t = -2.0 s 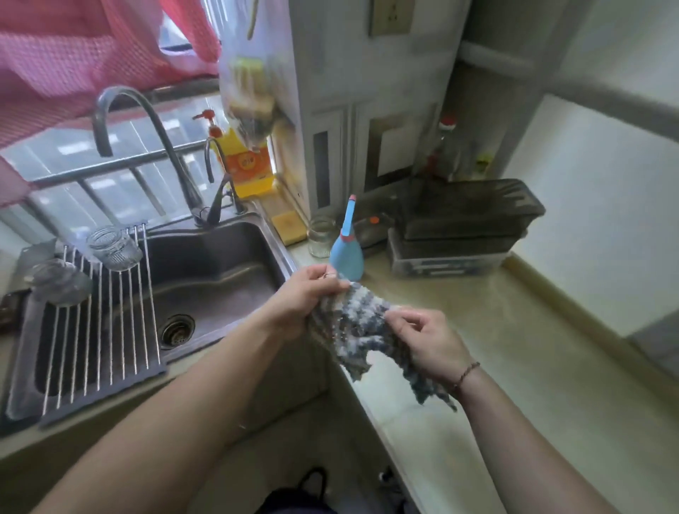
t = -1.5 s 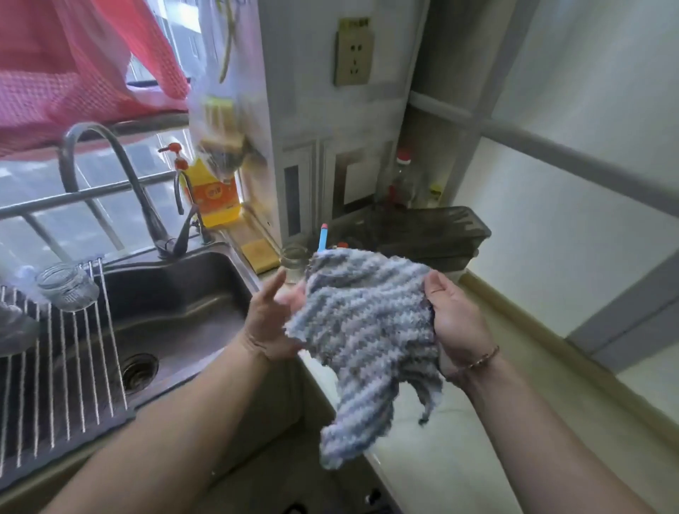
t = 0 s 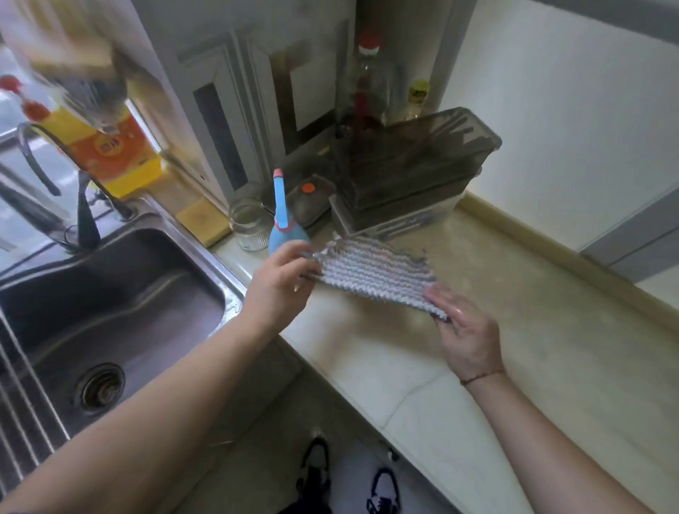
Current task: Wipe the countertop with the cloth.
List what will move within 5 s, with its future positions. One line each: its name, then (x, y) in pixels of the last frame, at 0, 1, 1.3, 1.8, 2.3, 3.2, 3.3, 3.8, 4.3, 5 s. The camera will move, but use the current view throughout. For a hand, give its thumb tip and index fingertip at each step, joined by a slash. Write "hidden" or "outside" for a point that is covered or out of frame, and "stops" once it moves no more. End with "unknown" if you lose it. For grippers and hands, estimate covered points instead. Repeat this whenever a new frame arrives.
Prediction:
grey and white striped cloth: (373, 273) (364, 309) (364, 312) (365, 325) (350, 315) (329, 302) (339, 309) (395, 357) (511, 460) outside
left hand: (311, 277)/(315, 272) (299, 311)/(320, 307) (329, 293)/(338, 278) (344, 261)/(357, 260) (363, 359)/(370, 333) (333, 330)/(332, 304) (344, 341)/(341, 314) (416, 394)/(403, 363) outside/(526, 468) outside
right hand: (440, 315)/(424, 293) (422, 348)/(414, 344) (394, 306)/(402, 295) (372, 347)/(379, 335) (381, 312)/(377, 305) (363, 298)/(351, 294) (377, 308)/(364, 304) (444, 349)/(429, 350) (562, 448)/(547, 450) outside

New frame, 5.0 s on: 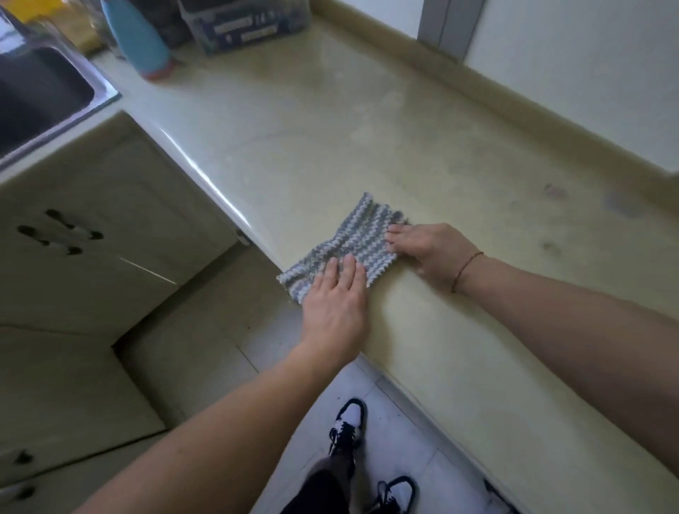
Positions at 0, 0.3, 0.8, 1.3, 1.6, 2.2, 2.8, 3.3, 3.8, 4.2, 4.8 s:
grey and white striped cloth: (350, 248) (393, 290) (503, 389) (613, 488) outside outside outside (656, 433) (536, 430) (613, 420) (581, 484)
left hand: (360, 287)/(357, 251) (408, 336)/(404, 297) (543, 478)/(544, 419) outside outside outside outside (595, 343)/(629, 350) (509, 354)/(491, 351) (565, 331)/(568, 311) (495, 424)/(487, 417)
right hand: (404, 251)/(390, 246) (459, 296)/(437, 289) (598, 408)/(563, 395) outside outside outside outside outside (617, 461)/(620, 484) outside outside

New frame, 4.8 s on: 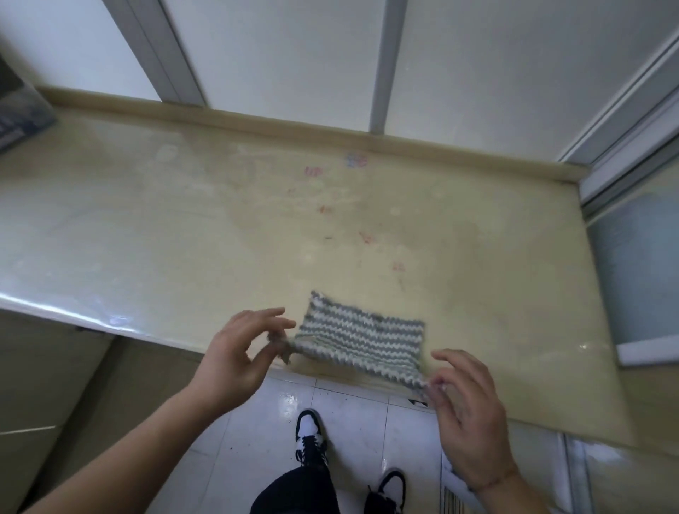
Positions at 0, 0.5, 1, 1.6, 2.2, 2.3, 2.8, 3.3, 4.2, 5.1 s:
grey and white striped cloth: (359, 341) (367, 277) (364, 294) (318, 245) (135, 187) (80, 191) outside outside outside outside
left hand: (289, 338)/(289, 338) (306, 278)/(307, 274) (333, 265)/(333, 252) (308, 278)/(325, 259) (118, 169)/(120, 172) (74, 178)/(74, 177) outside outside outside outside
right hand: (430, 378)/(426, 381) (424, 313)/(426, 312) (398, 283)/(408, 276) (285, 199)/(278, 190) (143, 142)/(129, 175) (60, 169)/(81, 193) outside/(9, 188) outside outside outside

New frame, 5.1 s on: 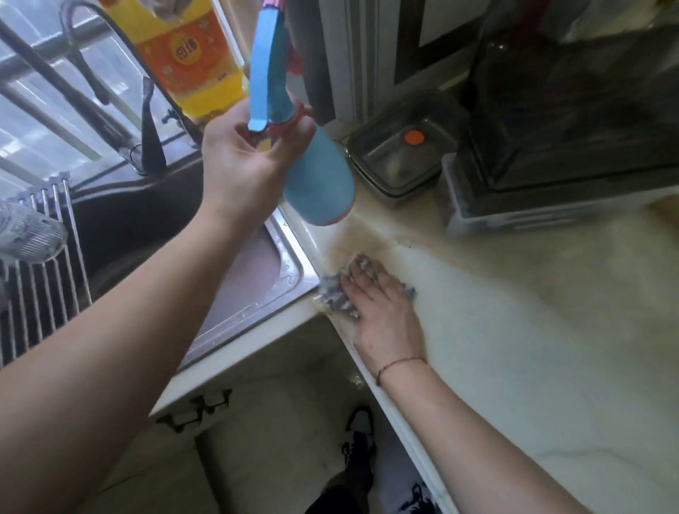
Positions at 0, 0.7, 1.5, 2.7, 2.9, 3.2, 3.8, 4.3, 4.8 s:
grey and white striped cloth: (359, 288) (369, 315) (591, 272) (457, 437) (650, 337) outside (487, 495) (416, 355) (426, 353)
blue spray bottle: (310, 161) (364, 215) (345, 211) stops
left hand: (309, 119)/(302, 119) (381, 196)/(376, 187) (396, 310)/(393, 302) (452, 318)/(435, 296) (463, 323)/(437, 301) (450, 319)/(434, 298) (412, 330)/(421, 309) (362, 315)/(374, 307) (377, 324)/(380, 316)
right hand: (347, 308)/(343, 276) (374, 341)/(352, 310) (592, 299)/(582, 270) (469, 478)/(430, 433) (645, 363)/(614, 331) (678, 330)/(673, 299) outside/(476, 494) (411, 380)/(389, 336) (431, 371)/(402, 328)

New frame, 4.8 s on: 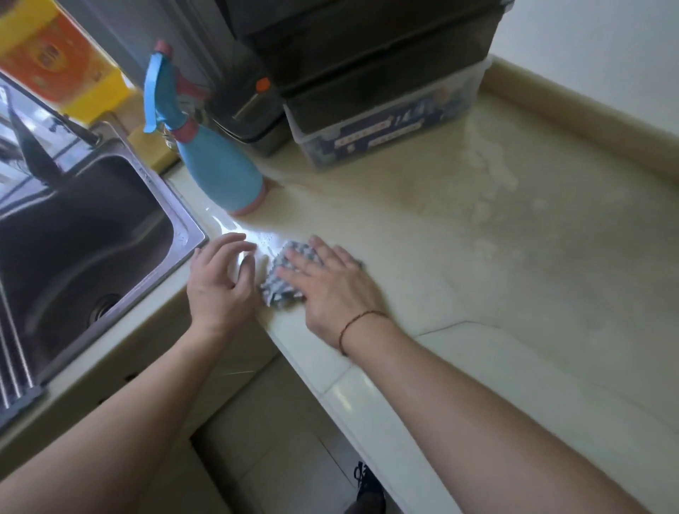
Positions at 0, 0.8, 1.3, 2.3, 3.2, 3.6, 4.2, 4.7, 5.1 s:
grey and white striped cloth: (299, 273) (419, 452) outside outside outside outside outside outside outside
left hand: (249, 256)/(255, 251) (381, 314)/(377, 300) (381, 337)/(372, 314) (483, 450)/(479, 420) outside outside outside outside outside
right hand: (305, 287)/(273, 255) (446, 512)/(400, 476) outside outside outside outside outside outside outside

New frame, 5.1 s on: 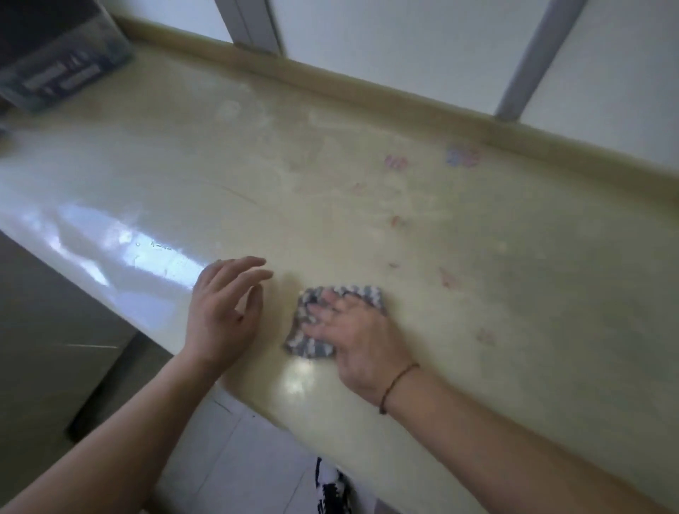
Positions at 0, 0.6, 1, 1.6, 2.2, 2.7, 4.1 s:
grey and white striped cloth: (329, 318) (261, 353) (363, 369) (419, 306) (454, 261) (491, 239) (621, 224)
left hand: (257, 283)/(268, 275) (230, 340)/(240, 324) (336, 326)/(332, 311) (328, 330)/(324, 313) (319, 341)/(319, 325) (381, 326)/(380, 305) (602, 218)/(602, 208)
right hand: (334, 344)/(306, 333) (253, 374)/(239, 354) (379, 386)/(351, 381) (425, 318)/(398, 304) (467, 270)/(441, 262) (505, 259)/(472, 233) (618, 220)/(587, 210)

